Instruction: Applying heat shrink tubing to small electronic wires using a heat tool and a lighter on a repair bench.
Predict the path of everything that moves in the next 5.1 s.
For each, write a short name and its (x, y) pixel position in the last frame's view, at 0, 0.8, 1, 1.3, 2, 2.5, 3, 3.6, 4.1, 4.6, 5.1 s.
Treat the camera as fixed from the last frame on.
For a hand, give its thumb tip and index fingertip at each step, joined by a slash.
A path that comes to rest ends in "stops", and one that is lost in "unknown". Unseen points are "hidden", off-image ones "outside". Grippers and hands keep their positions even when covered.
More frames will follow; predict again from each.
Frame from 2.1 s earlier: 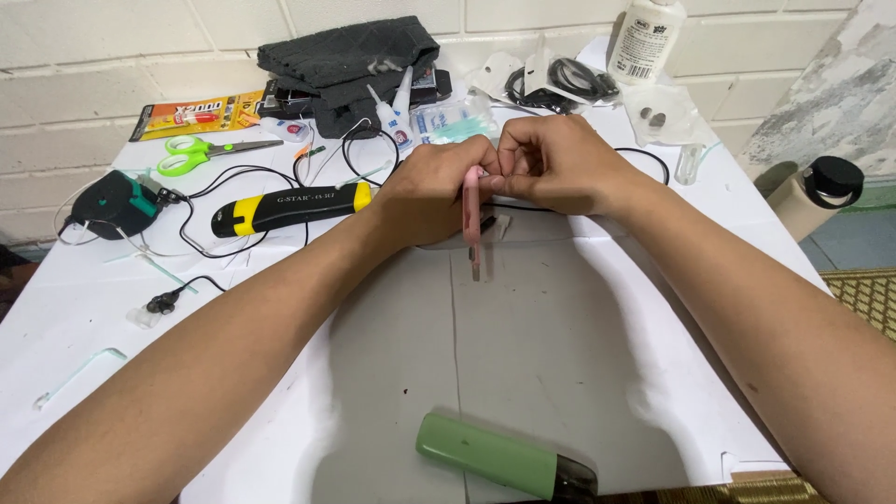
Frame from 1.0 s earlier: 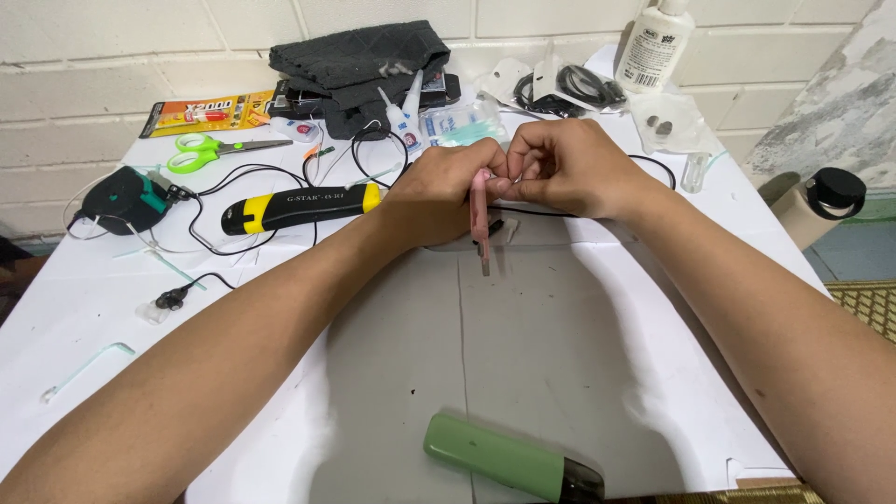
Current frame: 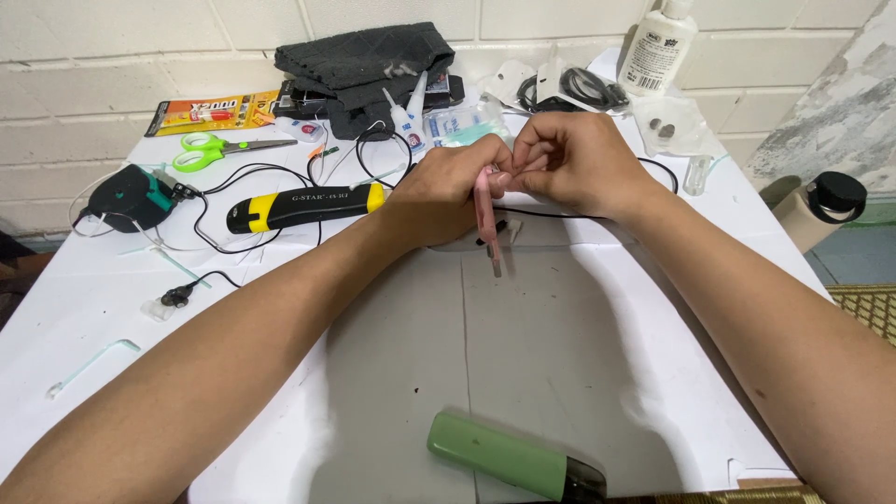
pink cable with metal plug and exposed wires: (484, 213) (479, 195) (477, 196) (478, 197) (483, 201) (480, 207) (484, 211) (480, 205) (480, 198) stops
left hand: (507, 179)/(502, 186) (502, 157)/(483, 172) (501, 158)/(482, 174) (505, 165)/(485, 178) (515, 170)/(489, 183) (512, 173)/(486, 184) (510, 184)/(492, 185) (506, 172)/(486, 179) (504, 162)/(484, 178) (501, 158)/(482, 172) (502, 156)/(482, 170)
right hand: (513, 186)/(517, 166) (515, 169)/(517, 142) (510, 168)/(514, 137) (507, 172)/(511, 141) (513, 161)/(512, 148) (514, 165)/(509, 153) (513, 171)/(509, 162) (513, 165)/(510, 151) (516, 158)/(524, 129) (520, 151)/(526, 125) (518, 149)/(525, 126)

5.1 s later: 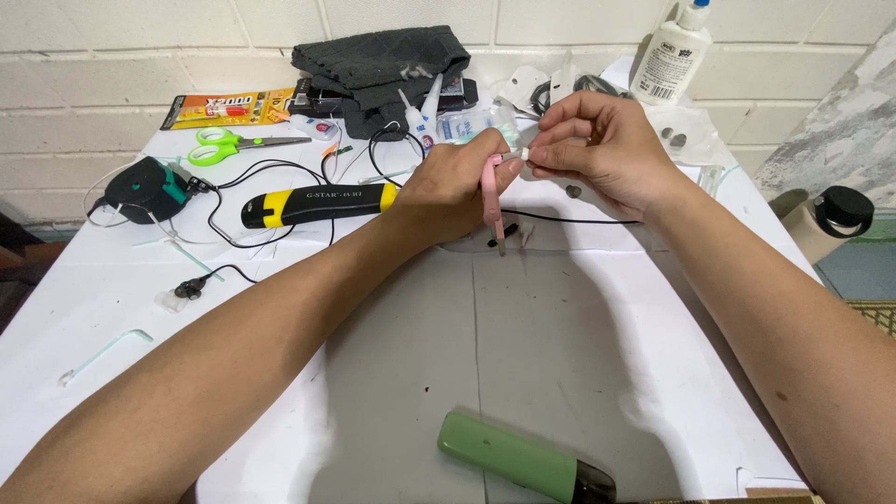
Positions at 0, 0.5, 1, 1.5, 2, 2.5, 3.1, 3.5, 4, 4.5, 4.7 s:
pink cable with metal plug and exposed wires: (490, 197) (490, 199) (491, 199) (491, 201) (493, 205) (496, 215) stops
left hand: (517, 160)/(496, 174) (516, 163)/(498, 176) (518, 162)/(498, 176) (520, 165)/(496, 180) (519, 169)/(498, 181) (523, 189)/(501, 187) stops
right hand: (533, 154)/(540, 132) (533, 157)/(540, 132) (532, 156)/(539, 137) (532, 156)/(539, 137) (528, 167)/(533, 146) (522, 178)/(523, 164) stops

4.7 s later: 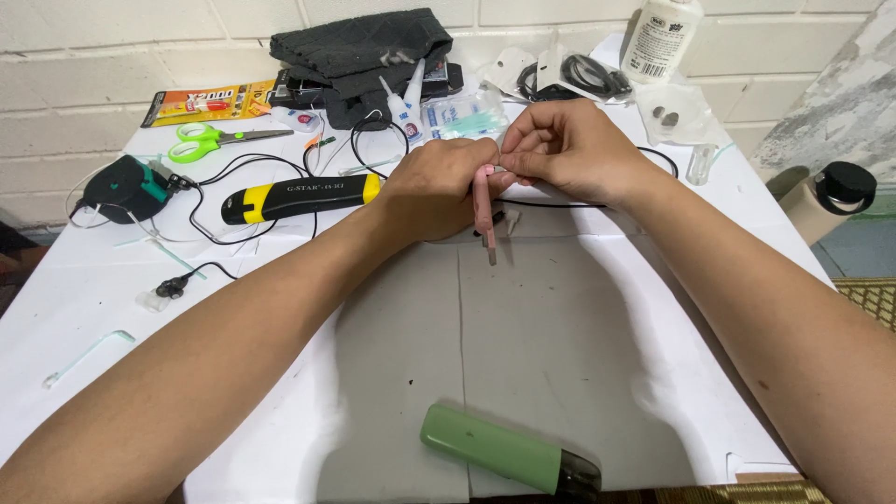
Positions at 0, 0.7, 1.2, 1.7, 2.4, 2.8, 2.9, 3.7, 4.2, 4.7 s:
right hand: (506, 166)/(503, 154) (505, 170)/(504, 152) (509, 160)/(514, 132) (510, 170)/(514, 136) (511, 161)/(515, 131) (511, 162)/(513, 136) (510, 165)/(513, 138) (508, 172)/(509, 148) (509, 171)/(507, 159) (507, 173)/(503, 162)

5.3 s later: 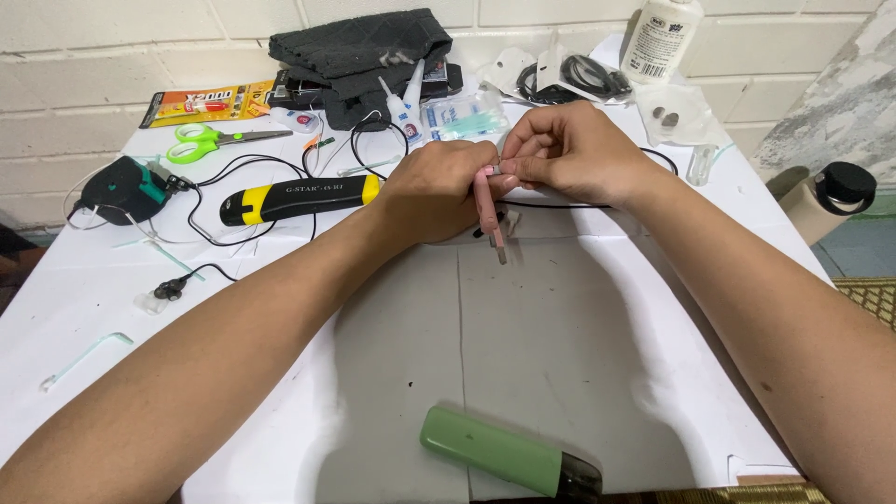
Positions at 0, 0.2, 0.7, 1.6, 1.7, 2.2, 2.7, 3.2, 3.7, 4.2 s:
pink cable with metal plug and exposed wires: (486, 209) (486, 209) (487, 210) (486, 211) (486, 211) (485, 209) (461, 170) (446, 154) (449, 161) (445, 163)
left hand: (509, 186)/(486, 181) (509, 186)/(485, 180) (504, 190)/(487, 179) (504, 191)/(484, 183) (508, 187)/(484, 182) (509, 185)/(483, 184) (503, 151)/(477, 183) (500, 144)/(476, 189) (499, 158)/(474, 194) (506, 154)/(485, 195)
right hand: (506, 171)/(502, 162) (506, 172)/(502, 163) (506, 174)/(503, 162) (508, 173)/(502, 166) (508, 173)/(502, 165) (510, 170)/(506, 160) (496, 198)/(495, 158) (500, 159)/(487, 143) (508, 159)/(490, 151) (488, 185)/(477, 153)

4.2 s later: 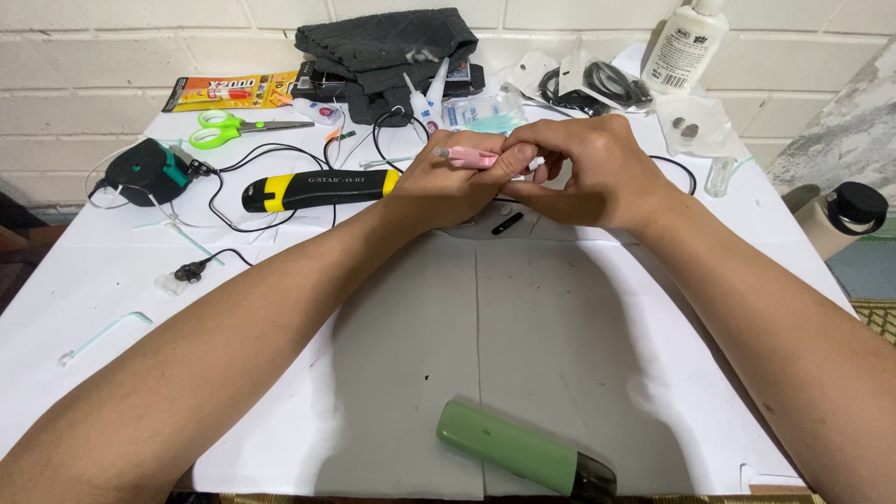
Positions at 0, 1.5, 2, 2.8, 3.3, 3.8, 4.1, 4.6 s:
pink cable with metal plug and exposed wires: (470, 158) (470, 163) (473, 167) (472, 166) (472, 168) (473, 171) (478, 175) (484, 180)
right hand: (511, 182)/(502, 150) (525, 182)/(505, 153) (522, 185)/(507, 156) (524, 182)/(507, 159) (533, 179)/(509, 159) (537, 173)/(510, 158) (537, 174)/(507, 157) (535, 182)/(503, 166)

